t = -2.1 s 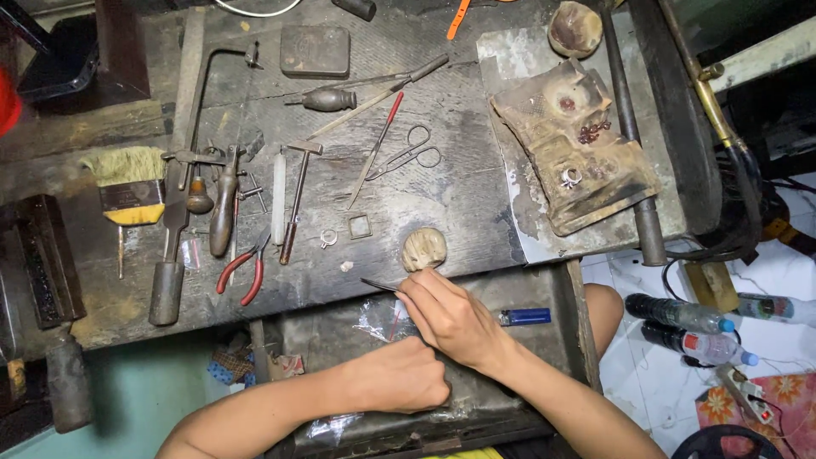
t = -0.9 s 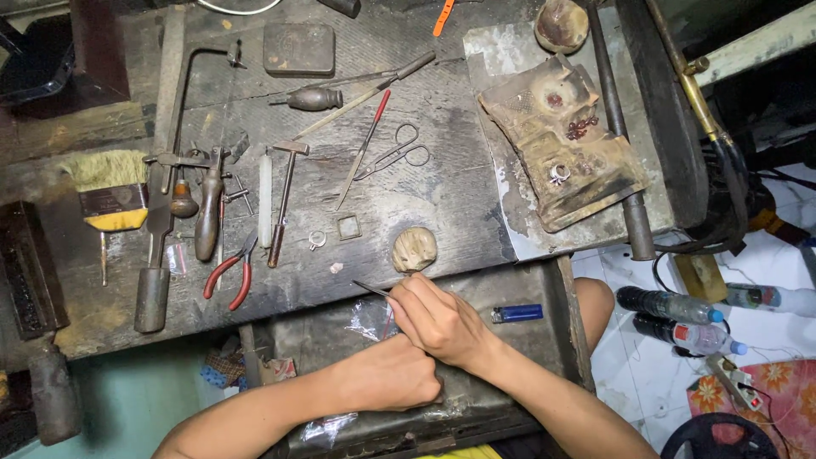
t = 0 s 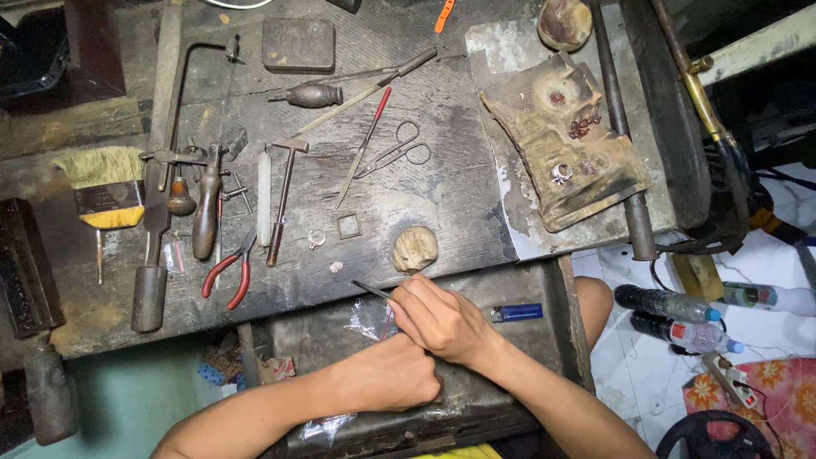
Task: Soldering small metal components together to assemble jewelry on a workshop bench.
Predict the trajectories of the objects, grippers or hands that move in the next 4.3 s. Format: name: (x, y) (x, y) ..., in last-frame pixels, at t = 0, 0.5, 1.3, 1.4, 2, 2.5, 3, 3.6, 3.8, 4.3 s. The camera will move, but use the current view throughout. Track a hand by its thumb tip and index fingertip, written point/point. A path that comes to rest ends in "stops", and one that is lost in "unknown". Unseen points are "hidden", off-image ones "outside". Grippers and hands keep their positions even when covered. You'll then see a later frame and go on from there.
metal tweezers: (379, 292) (377, 295) (492, 266) (551, 257) (593, 210) (591, 211) (598, 216) (468, 216) stops
brass gas torch: (696, 88) (696, 88) (696, 88) (696, 88) (696, 88) (696, 88) (696, 88) (696, 88) (692, 90) (734, 260)
left hand: (420, 381)/(412, 387) (419, 380)/(411, 387) (423, 386)/(407, 388) (423, 385)/(404, 387) (429, 384)/(403, 381) (430, 386)/(403, 382) (432, 383)/(402, 381) (444, 385)/(417, 371) (470, 390)/(446, 373) (709, 361)/(701, 291)
right hand: (391, 301)/(395, 298) (389, 303)/(392, 299) (496, 270)/(503, 265) (544, 249)/(548, 246) (604, 215)/(607, 214) (599, 214)/(603, 212) (601, 222)/(609, 219) (681, 137)/(696, 139) (679, 120)/(714, 119) (704, 291)/(729, 282)

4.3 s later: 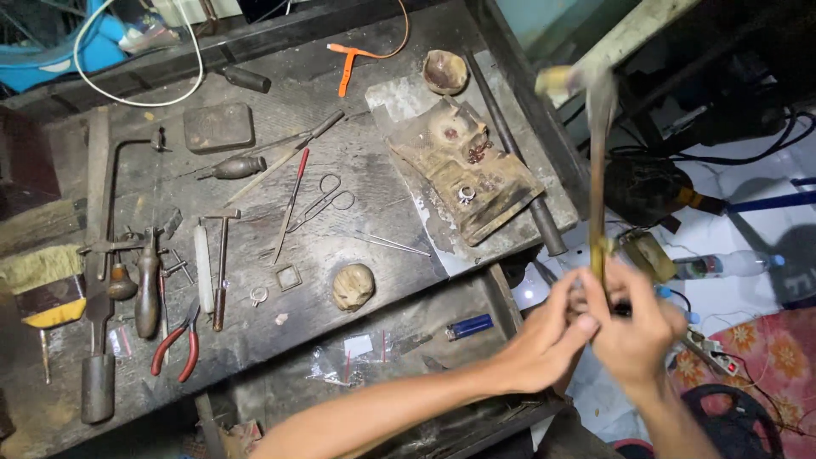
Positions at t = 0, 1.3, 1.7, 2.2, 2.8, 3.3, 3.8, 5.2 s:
brass gas torch: (598, 236) (546, 274) (565, 299) (550, 309) (552, 310) (550, 311) (532, 305) (554, 302)
blue lighter: (469, 326) (549, 404) (632, 249) (577, 231) (525, 213) (520, 249) (478, 334) (478, 334)
left hand: (594, 323)/(588, 268) (552, 305)/(538, 273) (576, 339)/(561, 313) (565, 345)/(561, 322) (568, 351)/(558, 335) (564, 350)/(554, 336) (555, 342)/(543, 329) (455, 368)/(472, 341)
right hand: (593, 267)/(609, 256) (561, 412)/(543, 385) (625, 243)/(622, 250) (532, 213)/(534, 202) (514, 208)/(523, 195) (494, 251)/(501, 234) (517, 296)/(501, 267) (568, 336)/(579, 327)

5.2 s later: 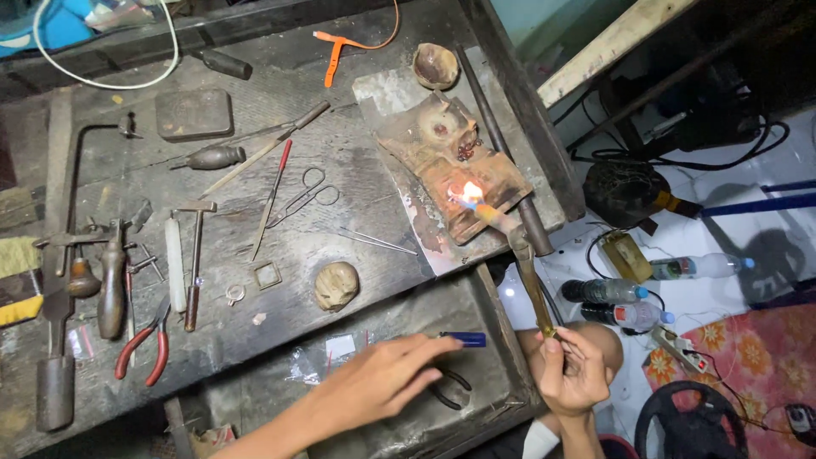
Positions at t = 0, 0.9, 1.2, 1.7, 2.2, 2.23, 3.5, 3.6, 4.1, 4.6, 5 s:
left hand: (439, 373)/(457, 346) (373, 371)/(394, 361) (369, 371)/(397, 356) (376, 368)/(388, 352) (376, 365)/(387, 351) (376, 366)/(386, 351) (376, 363)/(382, 343) (376, 363)/(379, 346) stops
right hand: (552, 338)/(563, 329) (539, 339)/(547, 335) stops

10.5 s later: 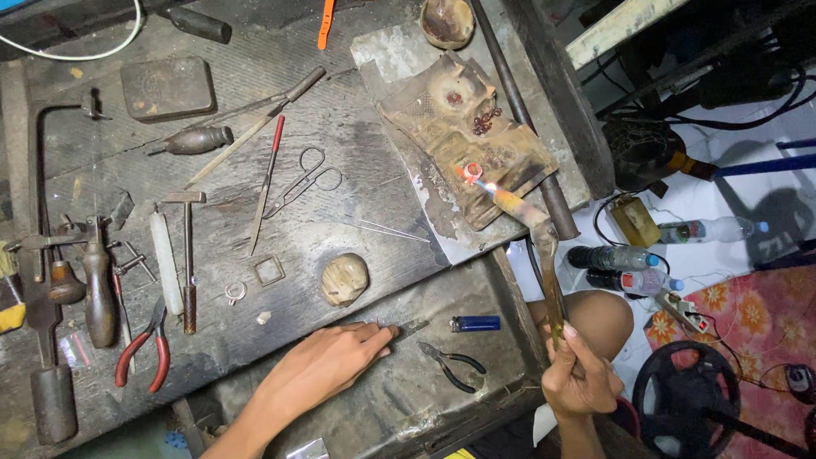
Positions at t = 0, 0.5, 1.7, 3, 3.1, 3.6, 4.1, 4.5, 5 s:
brass gas torch: (552, 295) (550, 294) (546, 294) (545, 292) (543, 292) (538, 286) (544, 276) (595, 134) (548, 24)
left hand: (387, 356)/(384, 343) (389, 356)/(380, 347) (388, 356)/(381, 347) (388, 357)/(379, 348) (387, 358)/(378, 348) (387, 358)/(378, 349) (388, 359)/(378, 349) (391, 365)/(375, 360) (391, 371)/(382, 366)
right hand: (570, 334)/(571, 333) (565, 334)/(568, 333) (563, 331)/(565, 331) (562, 331)/(565, 329) (560, 329)/(564, 329) (557, 326)/(560, 325) (565, 319)/(560, 313) (598, 162)/(644, 129) (551, 34)/(567, 16)

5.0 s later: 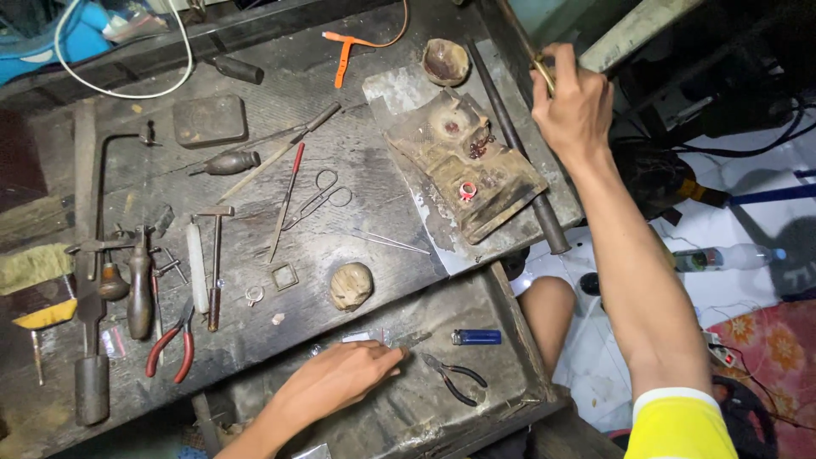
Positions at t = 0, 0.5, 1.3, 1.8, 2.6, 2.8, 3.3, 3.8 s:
metal tweezers: (395, 244) (395, 244) (503, 181) (502, 181) (481, 211) (469, 229) (417, 239) (268, 256)
brass gas torch: (535, 61) (545, 78) stops
silver ring with red stones: (468, 191) (468, 191) (468, 191) (468, 191) (458, 203) (445, 220) (398, 227) (222, 248)
left hand: (393, 372)/(385, 367) (393, 375)/(383, 366) (385, 384)/(385, 375) (386, 385)/(381, 376) (384, 385)/(377, 374) (386, 390)/(377, 381) (320, 431)/(300, 439) (272, 393)/(250, 420)
right hand: (536, 69)/(548, 54) (406, 207)/(408, 209) (509, 183)/(519, 184) (508, 177)/(516, 176) (487, 213)/(488, 224) (477, 229)/(480, 243) (428, 242)/(431, 252) (239, 254)/(265, 267)

